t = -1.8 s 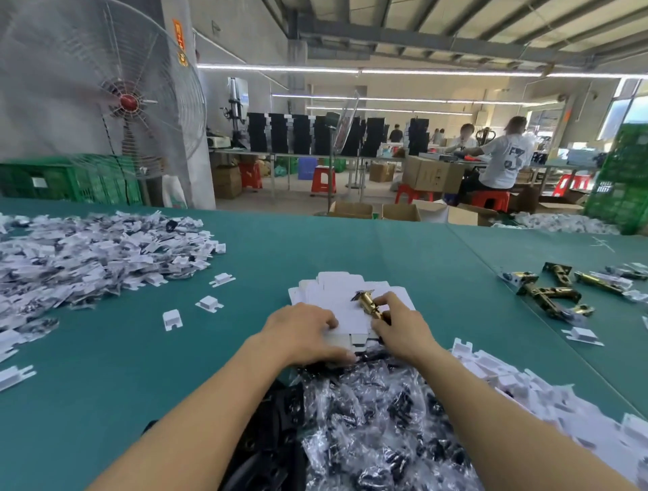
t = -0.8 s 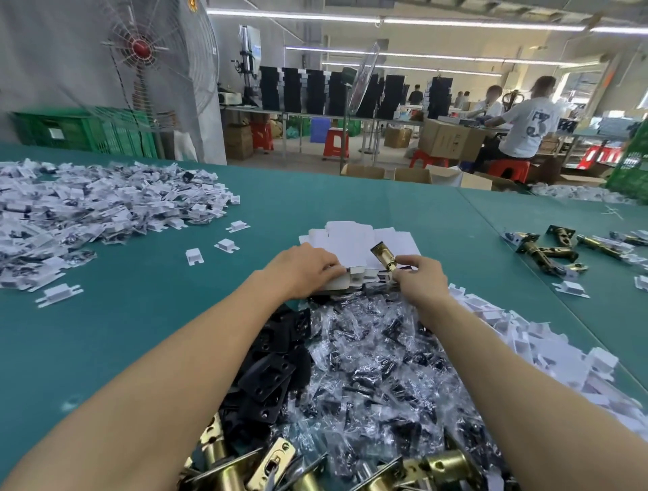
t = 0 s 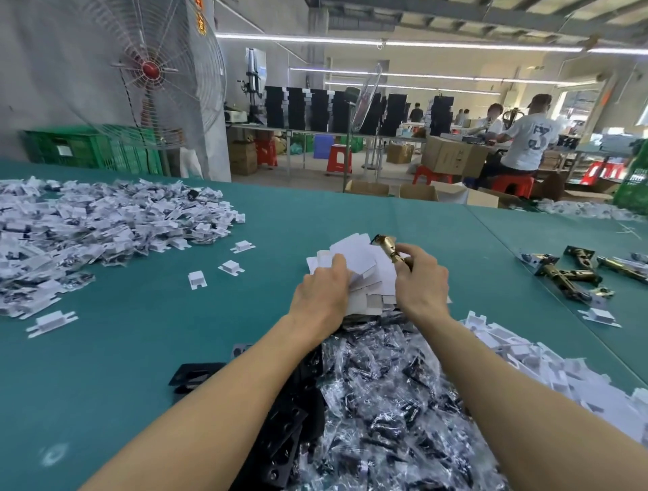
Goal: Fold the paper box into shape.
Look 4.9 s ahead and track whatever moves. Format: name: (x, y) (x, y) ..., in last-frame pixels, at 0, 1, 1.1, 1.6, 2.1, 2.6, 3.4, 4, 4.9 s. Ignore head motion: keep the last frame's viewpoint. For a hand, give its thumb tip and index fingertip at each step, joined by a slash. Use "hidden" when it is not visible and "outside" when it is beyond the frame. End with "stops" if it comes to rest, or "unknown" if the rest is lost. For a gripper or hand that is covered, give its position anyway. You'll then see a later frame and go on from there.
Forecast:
brass door latch: (391, 251) (367, 284) (367, 283) (369, 286) (374, 291) hidden hidden hidden hidden
white paper box: (351, 260) (346, 263) (344, 263) (422, 309) (375, 341) (356, 397) (349, 359) (381, 319) (373, 340)
left hand: (325, 283)/(334, 275) (318, 263)/(319, 259) (322, 275)/(329, 273) (445, 405)/(391, 264) (439, 460)/(430, 294) (442, 412)/(427, 331) (391, 348)/(387, 288) (445, 409)/(376, 247) (414, 390)/(340, 234)
right hand: (405, 261)/(395, 245) (377, 289)/(372, 271) (387, 267)/(386, 281) (431, 320)/(440, 288) (387, 378)/(396, 282) (352, 419)/(379, 342) (389, 378)/(387, 334) (394, 328)/(403, 306) (401, 329)/(433, 250)

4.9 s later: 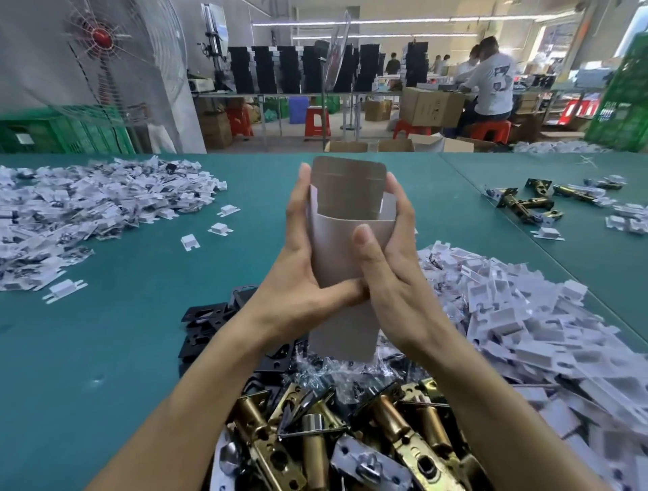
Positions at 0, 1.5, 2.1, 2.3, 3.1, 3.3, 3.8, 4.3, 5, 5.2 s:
white paper box: (348, 263) (336, 299) (333, 290) (343, 265) (339, 262) (343, 262) (348, 266) (350, 265) (351, 261) (354, 259)
left hand: (372, 278)/(304, 166) (349, 240)/(324, 223) (342, 216)/(329, 218) (393, 296)/(342, 204) (358, 300)/(341, 211) (358, 305)/(345, 213) (367, 309)/(357, 216) (372, 306)/(358, 213) (371, 300)/(351, 198) (372, 301)/(354, 197)
right hand: (355, 228)/(380, 170) (369, 268)/(361, 253) (376, 243)/(356, 258) (372, 232)/(353, 225) (362, 238)/(355, 226) (379, 219)/(373, 221) (382, 216)/(372, 216) (362, 232)/(353, 210) (373, 238)/(367, 208) (374, 240)/(373, 216)

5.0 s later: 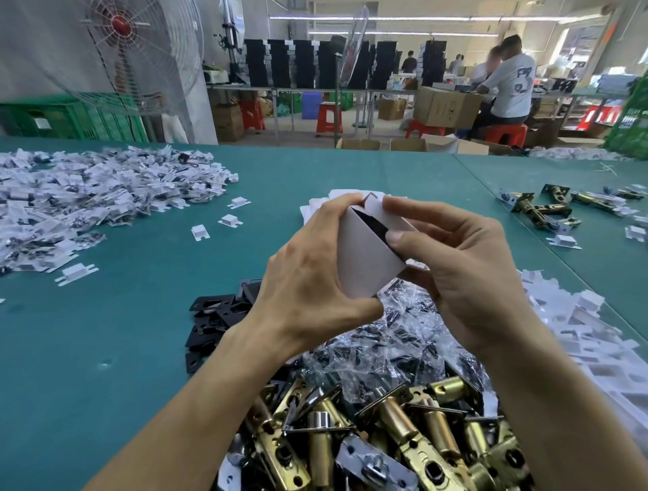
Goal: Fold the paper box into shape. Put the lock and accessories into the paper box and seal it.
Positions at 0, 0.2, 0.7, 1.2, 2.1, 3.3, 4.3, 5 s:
white paper box: (364, 258) (368, 257) (357, 257) (344, 251) (274, 200) (313, 228) (332, 232) (307, 205)
left hand: (383, 299)/(367, 195) (384, 301)/(371, 193) (376, 294)/(357, 176) (374, 270)/(348, 201) (301, 184)/(282, 174) (339, 238)/(323, 213) (349, 259)/(346, 228) (352, 250)/(346, 204)
right hand: (388, 236)/(384, 205) (389, 239)/(390, 213) (389, 241)/(367, 217) (365, 245)/(364, 222) (319, 307)/(315, 268) (396, 272)/(412, 218) (328, 184)/(321, 166) (520, 282)/(501, 275)

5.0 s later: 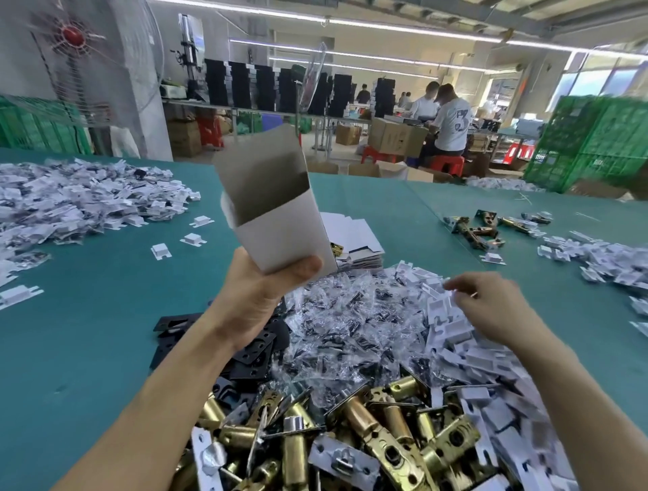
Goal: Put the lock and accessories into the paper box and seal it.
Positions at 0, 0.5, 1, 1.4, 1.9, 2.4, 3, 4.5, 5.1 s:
white paper box: (283, 228) (291, 230) (302, 232) (300, 234) (306, 235) (251, 242) (228, 227) (275, 247) (264, 236)
white plastic insert: hidden hidden (346, 178) (314, 205) hidden hidden hidden hidden hidden
left hand: (323, 266)/(316, 228) (316, 261)/(311, 237) (329, 274)/(325, 261) (319, 262)/(314, 266) (318, 269)/(312, 265) (284, 279)/(291, 237) (266, 248)/(264, 233) (302, 282)/(294, 258) (284, 261)/(282, 248)
right hand: (458, 293)/(444, 287) (432, 309)/(431, 290) (365, 172)/(377, 156) (316, 200)/(333, 200) (327, 198)/(325, 174) (294, 221)/(270, 212) (250, 350)/(238, 331) (272, 214)/(263, 212) (335, 298)/(330, 290)

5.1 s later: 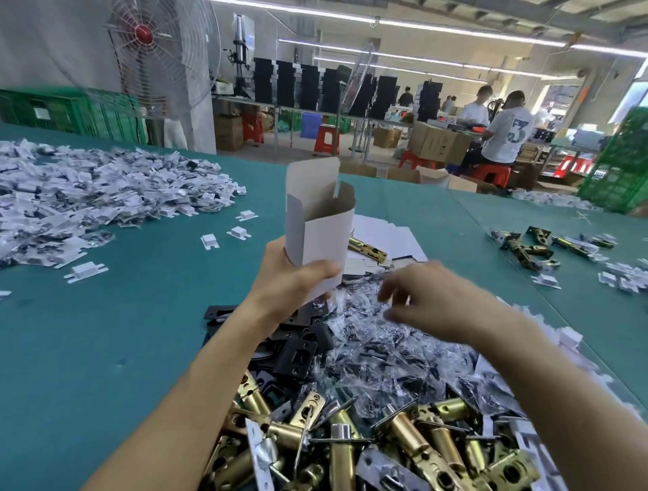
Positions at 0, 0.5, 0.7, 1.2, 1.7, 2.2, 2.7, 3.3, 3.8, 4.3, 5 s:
white paper box: (320, 238) (327, 240) (331, 252) (344, 268) (343, 269) (354, 285) (377, 313) (374, 323) stops
small clear bag of screws: hidden hidden (401, 259) (343, 240) hidden hidden hidden hidden hidden hidden hidden
left hand: (339, 265)/(336, 252) (345, 278)/(343, 258) (345, 292)/(343, 273) (360, 309)/(369, 277) (361, 306)/(366, 281) (370, 308)/(374, 289) (376, 301)/(357, 261) (376, 319)/(394, 292) (369, 315)/(379, 290) (358, 310)/(351, 294) (361, 303)/(355, 284)
right hand: (384, 307)/(378, 298) (379, 315)/(370, 306) (403, 248)/(389, 247) (348, 232)/(342, 227) (342, 241)/(343, 267) (388, 274)/(375, 241) (391, 295)/(387, 271) (385, 301)/(385, 295) (389, 299)/(381, 272) (392, 290)/(382, 283) (387, 294)/(394, 290)

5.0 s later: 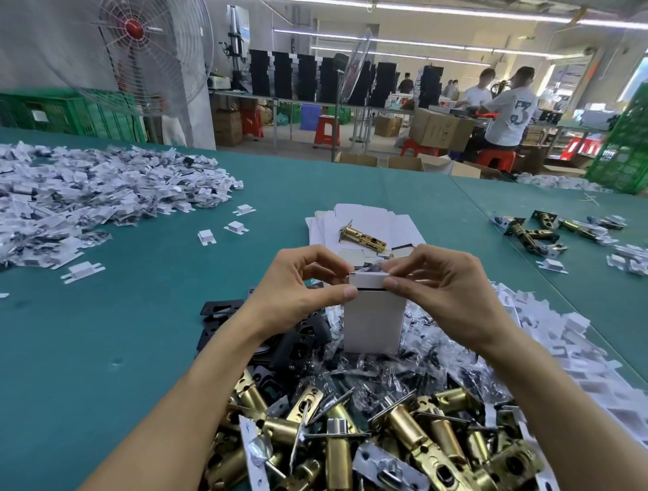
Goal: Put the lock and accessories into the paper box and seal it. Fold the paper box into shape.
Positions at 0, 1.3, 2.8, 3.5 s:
brass door latch: (362, 239) (362, 239) (366, 225) (385, 221)
white paper box: (374, 314) (366, 279) (222, 260) (222, 260)
left hand: (356, 294)/(350, 275) (361, 273)/(344, 234) (357, 268)/(357, 241) (331, 244)/(344, 238)
right hand: (384, 285)/(391, 280) (394, 257)/(392, 237) (377, 237)/(370, 224) (390, 235)/(390, 223)

